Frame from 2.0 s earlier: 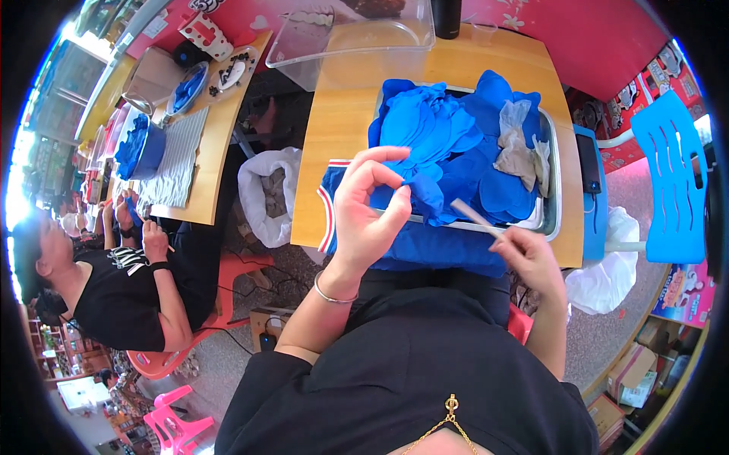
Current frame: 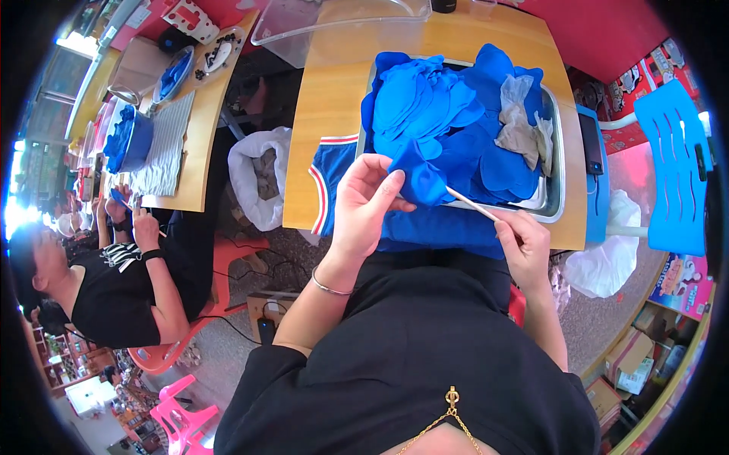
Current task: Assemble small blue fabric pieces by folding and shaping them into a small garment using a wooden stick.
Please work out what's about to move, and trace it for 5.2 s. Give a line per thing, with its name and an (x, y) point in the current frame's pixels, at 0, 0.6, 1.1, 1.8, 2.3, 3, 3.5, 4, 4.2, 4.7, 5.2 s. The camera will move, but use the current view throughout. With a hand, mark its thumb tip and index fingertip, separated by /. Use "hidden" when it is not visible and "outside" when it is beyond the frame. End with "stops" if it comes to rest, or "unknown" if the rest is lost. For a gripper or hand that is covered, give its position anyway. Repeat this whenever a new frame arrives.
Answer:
small blue fabric piece: (421, 182) (441, 193) (444, 204) (449, 196) (443, 207) (446, 212) (446, 219) (447, 223) (443, 214) (444, 197) (444, 201)
thin wooden stick: (484, 212) (472, 225) (470, 226) (467, 228) (472, 229) (473, 226) (473, 224) (467, 213) (468, 204) (471, 179) (467, 177)
left hand: (402, 172)/(397, 164) (435, 202)/(431, 183) (440, 210)/(441, 195) (438, 198)/(440, 189) (441, 205)/(439, 197) (450, 214)/(443, 197) (453, 226)/(453, 211) (460, 232)/(465, 219) (450, 214)/(452, 200) (450, 211)/(441, 200) (448, 215)/(436, 215)
right hand: (503, 218)/(497, 207) (471, 225)/(463, 219) (472, 227)/(461, 227) (474, 228)/(461, 230) (471, 229)/(466, 220) (474, 227)/(469, 225) (476, 228)/(470, 221) (475, 221)/(468, 216) (467, 233)/(460, 240) (449, 210)/(462, 195) (459, 203)/(466, 194)

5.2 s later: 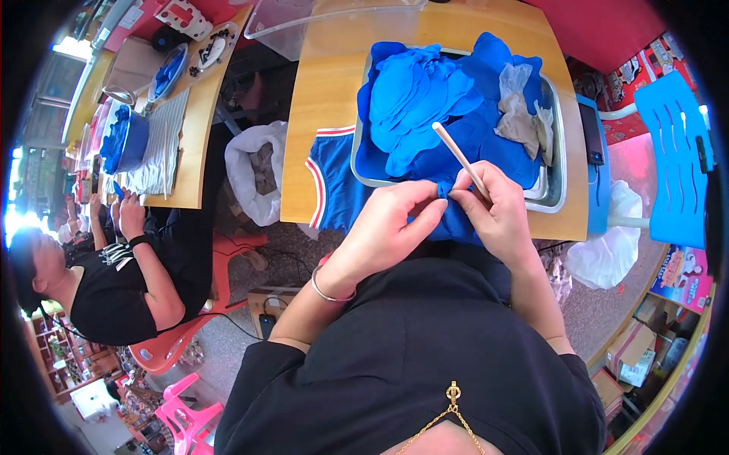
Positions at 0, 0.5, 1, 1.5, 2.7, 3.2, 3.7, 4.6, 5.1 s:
small blue fabric piece: (444, 191) (447, 206) (449, 210) (451, 206) (443, 190) (446, 202) (460, 194) (464, 202) (464, 217)
thin wooden stick: (467, 167) (461, 197) (464, 187) (463, 190) (504, 197) (503, 212) (488, 207) hidden hidden
left hand: (448, 205)/(436, 206) (439, 198)/(441, 194) (441, 200)/(437, 196) (447, 200)/(441, 198) (417, 180)/(415, 176) (418, 181)/(415, 178) (451, 188)/(440, 168) (464, 200)/(458, 171) (465, 207)/(464, 180)
right hand: (460, 193)/(467, 184) (461, 195)/(470, 188) (464, 199)/(469, 188) (466, 197)/(469, 190) (514, 198)/(509, 194) (504, 211)/(500, 199) (488, 209)/(482, 196) (482, 216)/(475, 207) (481, 214)/(476, 200)

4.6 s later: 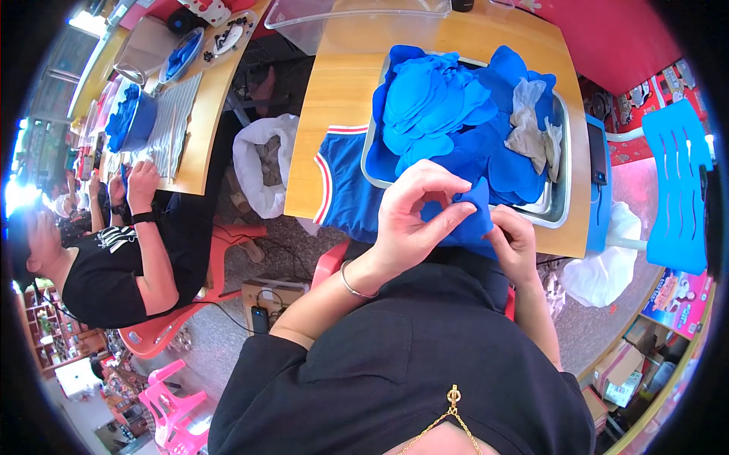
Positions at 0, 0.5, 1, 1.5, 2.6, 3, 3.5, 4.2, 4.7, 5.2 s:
small blue fabric piece: (473, 210) (472, 225) (470, 230) (473, 227) (473, 234) (471, 236) (476, 218) (463, 214) (473, 189) (472, 183)
thin wooden stick: hidden hidden (487, 225) (491, 215) (492, 217) hidden hidden (486, 219) (508, 180) (503, 179)
left hand: (472, 208)/(470, 180) (473, 215)/(474, 189) (474, 218)/(485, 193) (470, 214)/(471, 185) (475, 223)/(485, 202) (475, 220)/(483, 200) (472, 209)/(471, 184) (462, 196)/(459, 178) (469, 203)/(466, 189) (467, 207)/(466, 196)
right hand: (487, 225)/(480, 216) (485, 224)/(482, 209) (487, 226)/(478, 217) (492, 220)/(484, 203) (491, 219)/(490, 204) (489, 229)/(477, 225) (489, 223)/(483, 214) (496, 219)/(483, 221) (479, 203)/(488, 194) (479, 198)/(488, 190)

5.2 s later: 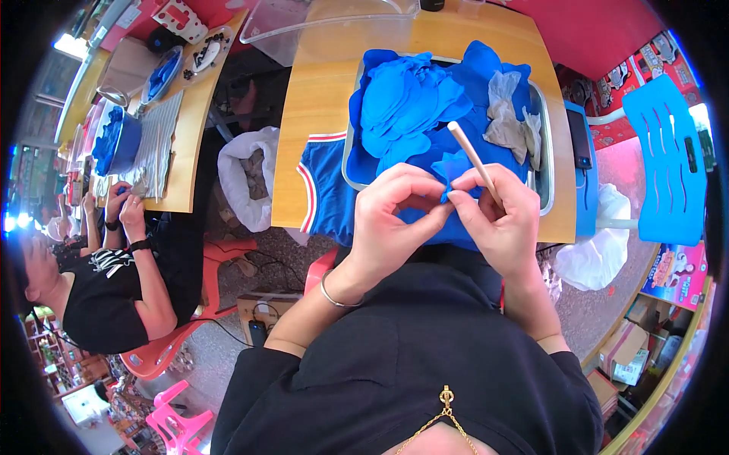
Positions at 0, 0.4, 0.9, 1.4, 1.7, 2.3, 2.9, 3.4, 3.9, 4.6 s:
small blue fabric piece: (450, 177) (442, 183) (448, 205) (444, 202) (446, 203) (446, 214) (443, 192) (450, 193) (452, 202) (455, 218)
thin wooden stick: (481, 171) (478, 175) (460, 195) (467, 183) (453, 193) (470, 163) (460, 170) (475, 164) (482, 174) (479, 185)
left hand: (447, 202)/(445, 191) (441, 193)/(443, 191) (446, 194)/(443, 189) (440, 194)/(436, 191) (439, 193)/(433, 190) (441, 191)/(441, 192) (441, 186)/(437, 183) (436, 184)/(439, 178) (428, 188)/(432, 184) (439, 195)/(440, 189)
right hand: (458, 192)/(466, 183) (461, 187)/(463, 178) (461, 193)/(463, 189) (462, 192)/(462, 185) (462, 192)/(463, 184) (453, 190)/(454, 192) (453, 182)/(460, 184) (458, 183)/(474, 171) (465, 193)/(473, 190) (460, 195)/(462, 196)

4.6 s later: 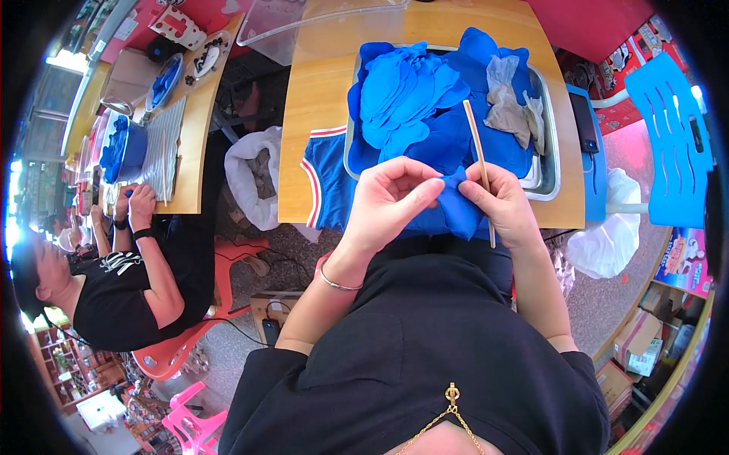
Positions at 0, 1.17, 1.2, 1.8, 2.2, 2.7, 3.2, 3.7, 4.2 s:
small blue fabric piece: (458, 205) (436, 161) (436, 161) (456, 176) (458, 164) (450, 175) (456, 163) (469, 184) (463, 182)
thin wooden stick: (482, 171) (486, 199) (486, 198) (478, 194) (473, 195) (477, 194) (475, 191) (478, 201) (473, 202)
left hand: (440, 181)/(441, 176) (444, 166)/(438, 158) (448, 167)/(441, 158) (454, 184)/(445, 168) (458, 180)/(443, 167) (458, 186)/(446, 180) (443, 176)/(437, 166) (459, 198)/(455, 186) (456, 197)/(448, 189)
right hand: (463, 181)/(465, 182) (482, 197)/(475, 181) (479, 197)/(472, 181) (482, 196)/(476, 180) (475, 199)/(463, 195) (489, 196)/(484, 184) (473, 199)/(471, 188) (478, 201)/(479, 195) (473, 206)/(469, 199)

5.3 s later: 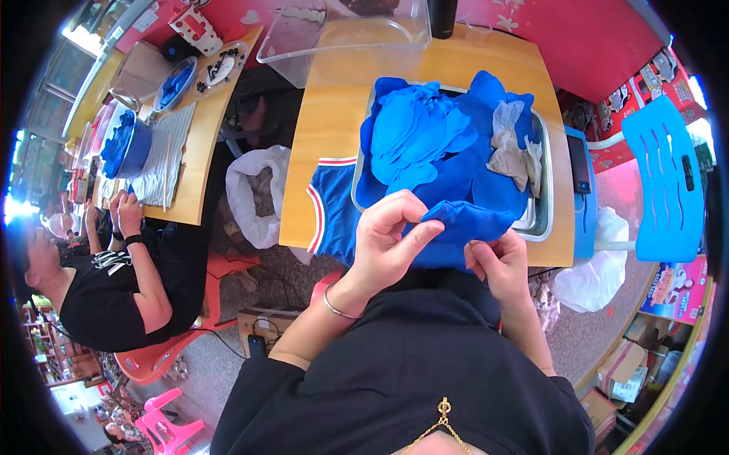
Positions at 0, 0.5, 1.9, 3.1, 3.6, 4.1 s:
small blue fabric piece: (467, 222) (466, 214) (474, 220) (489, 221) (480, 206) (478, 215)
left hand: (444, 223)/(430, 228) (443, 216)/(437, 215) (444, 222)/(444, 212) (464, 225)/(452, 224) (461, 217)/(448, 212) (472, 227)/(469, 219)
right hand: (475, 241)/(473, 236) (475, 242)/(474, 234) (474, 243)/(476, 233) (475, 238)/(472, 219) (477, 235)/(481, 223) (471, 236)/(470, 223)

